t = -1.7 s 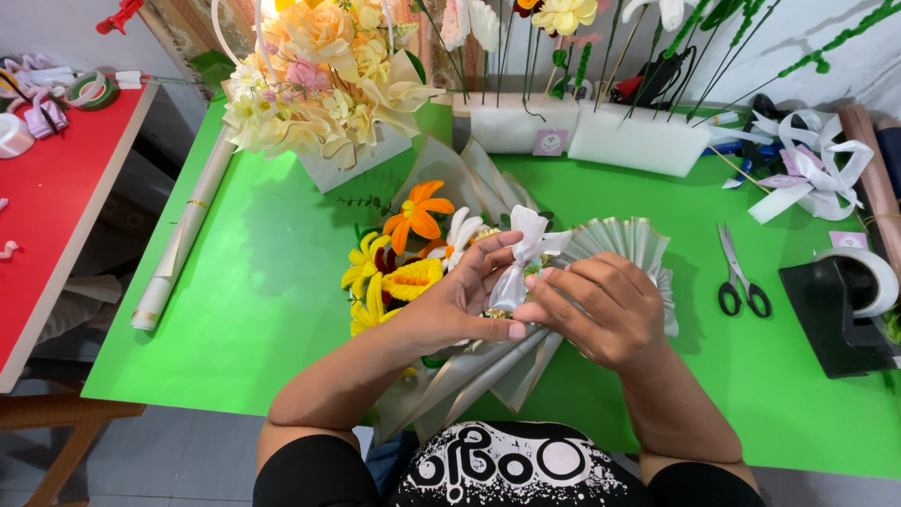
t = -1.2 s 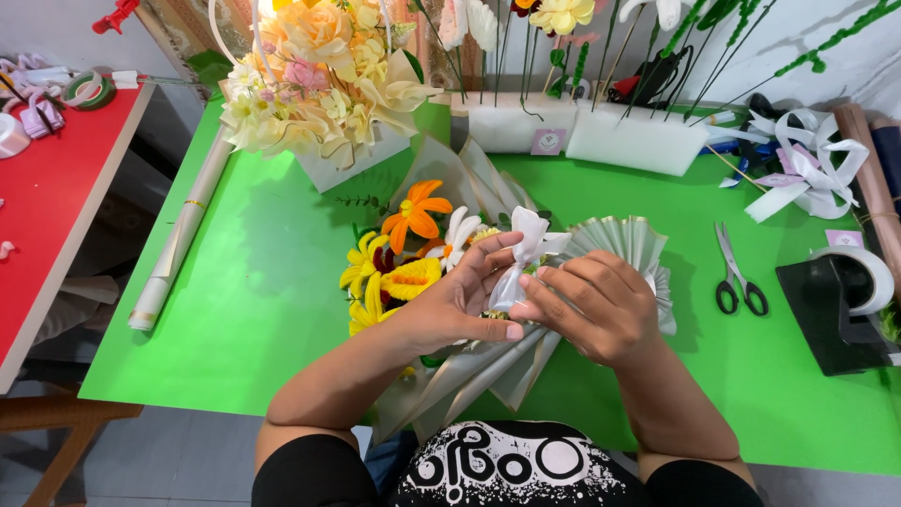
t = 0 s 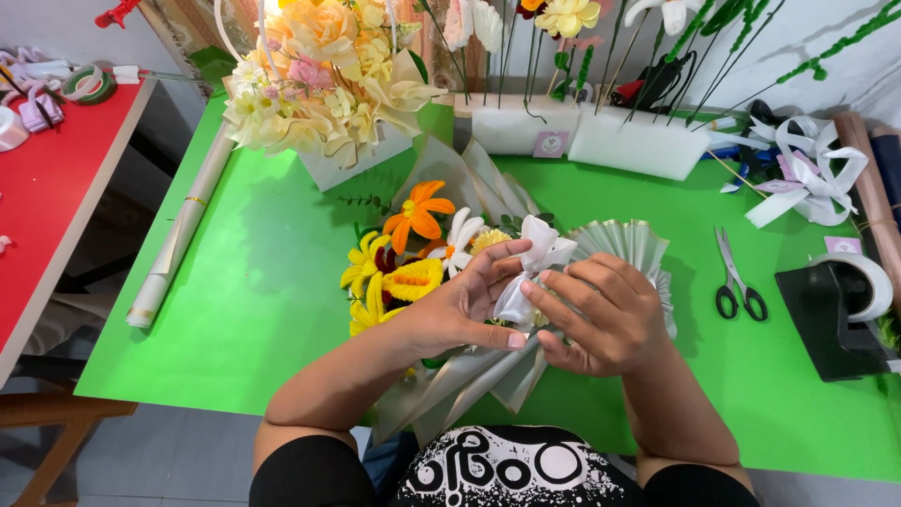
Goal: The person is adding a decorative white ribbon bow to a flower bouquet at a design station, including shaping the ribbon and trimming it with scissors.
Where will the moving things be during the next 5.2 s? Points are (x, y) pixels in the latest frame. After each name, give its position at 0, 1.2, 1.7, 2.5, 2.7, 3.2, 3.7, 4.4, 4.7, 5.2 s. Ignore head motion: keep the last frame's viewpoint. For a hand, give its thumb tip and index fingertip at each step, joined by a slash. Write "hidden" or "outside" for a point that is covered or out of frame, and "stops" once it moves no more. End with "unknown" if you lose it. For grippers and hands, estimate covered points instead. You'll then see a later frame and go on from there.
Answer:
left hand: (522, 350)/(531, 243) (525, 354)/(533, 247) (526, 353)/(528, 238) (532, 350)/(529, 241) (527, 345)/(531, 244) (524, 336)/(531, 247) stops
right hand: (539, 340)/(526, 290) (540, 324)/(534, 318) (549, 298)/(533, 271) (544, 275)/(550, 248) (536, 282)/(544, 271) (540, 293)/(532, 288) (534, 295)/(524, 294) (531, 296)/(522, 298) (529, 297)/(521, 300) (533, 293)/(527, 296)

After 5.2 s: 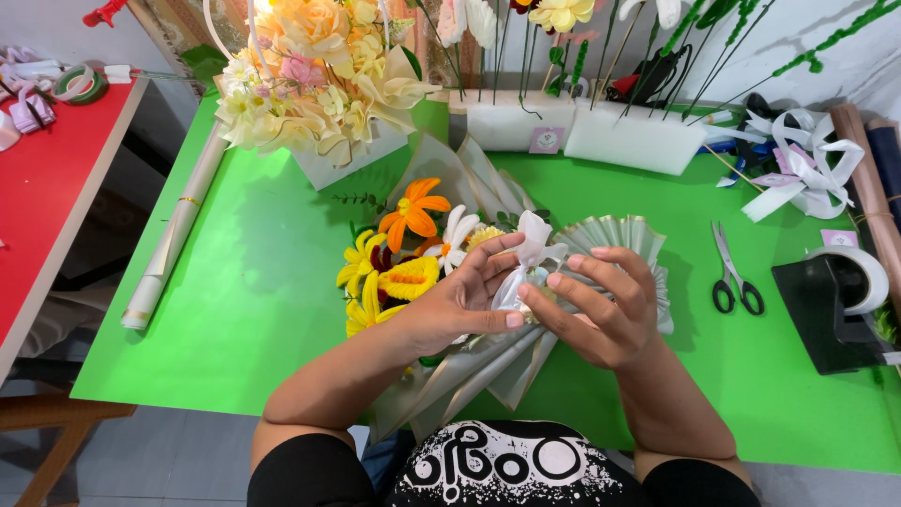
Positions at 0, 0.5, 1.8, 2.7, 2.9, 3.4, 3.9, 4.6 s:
white satin ribbon bow: (525, 261) (525, 259) (524, 255) (518, 244) (506, 228) (506, 229) (497, 223) (477, 218)
left hand: (525, 330)/(524, 237) (507, 287)/(518, 242) (508, 282)/(510, 276) (497, 275)/(500, 276) (498, 275)/(502, 274) (495, 272)/(501, 269) (491, 268)/(493, 263) (501, 283)/(463, 220)
right hand: (528, 289)/(523, 292) (558, 276)/(550, 275) (537, 284)/(509, 303) (632, 361)/(571, 423) (549, 305)/(580, 238) (514, 305)/(539, 276) (512, 296)/(508, 278) (547, 304)/(549, 269)

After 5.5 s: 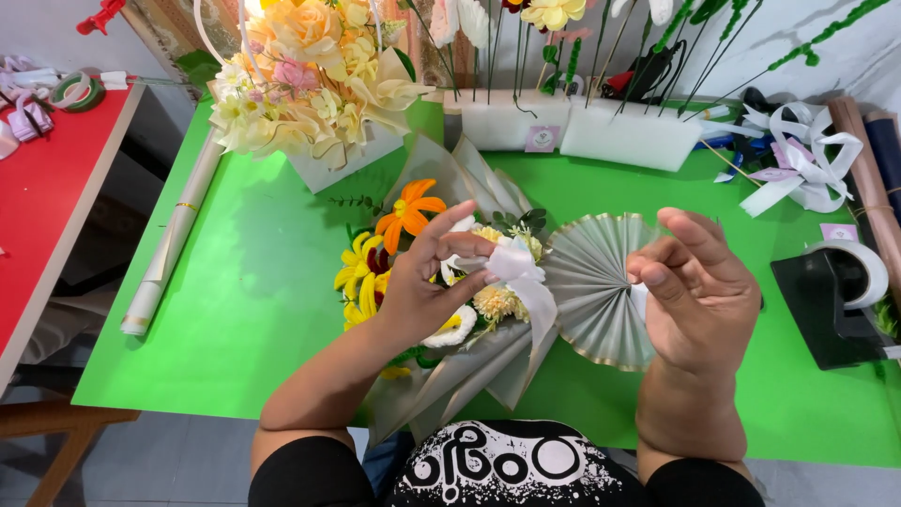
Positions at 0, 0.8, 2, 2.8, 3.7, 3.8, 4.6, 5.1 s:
white satin ribbon bow: (515, 270) (504, 276) (500, 260) (495, 264) (498, 253) (494, 240) (502, 251) (508, 267)
left hand: (492, 277)/(467, 206) (485, 277)/(515, 286) (501, 274)/(476, 243) (480, 257)/(497, 263) (480, 260)/(502, 251) (472, 256)/(496, 244) (489, 278)/(497, 251) (494, 288)/(504, 264)
right hand: (644, 269)/(675, 219) (552, 293)/(556, 248) (604, 275)/(625, 223) (618, 273)/(643, 223) (568, 291)/(573, 240) (560, 305)/(560, 255) (529, 343)/(517, 338) (558, 320)/(546, 312)

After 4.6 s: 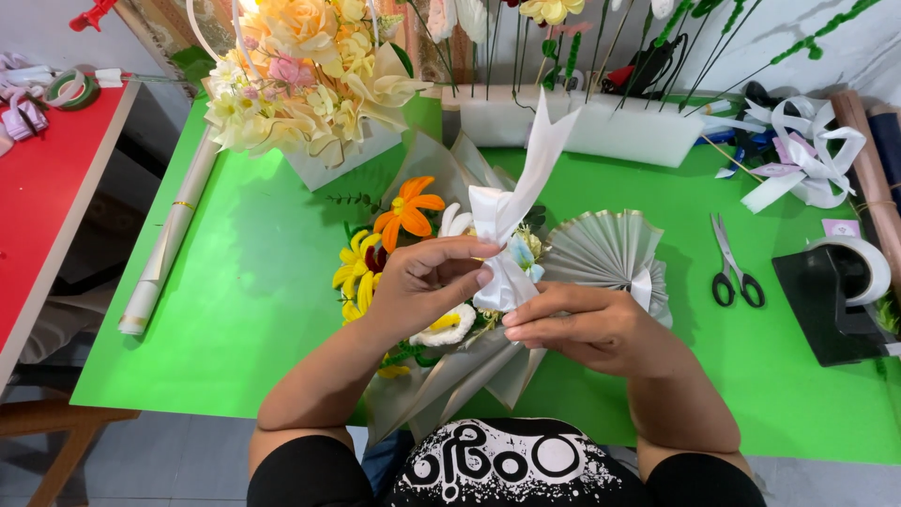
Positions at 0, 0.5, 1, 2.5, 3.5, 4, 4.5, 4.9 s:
white satin ribbon bow: (500, 249) (506, 265) (503, 239) (501, 256) (491, 262) (517, 272) (524, 280) (526, 285)
left hand: (487, 276)/(495, 249) (492, 287)/(502, 263) (492, 270)/(500, 238) (498, 286)/(484, 235) (480, 268)/(454, 202) (504, 303)/(500, 235) stops
right hand: (527, 343)/(515, 338) (556, 319)/(545, 311) (518, 312)/(526, 272) (498, 294)/(507, 257) (490, 315)/(534, 246) (541, 292)/(575, 185) (531, 292)/(550, 201) (539, 286)/(563, 197)

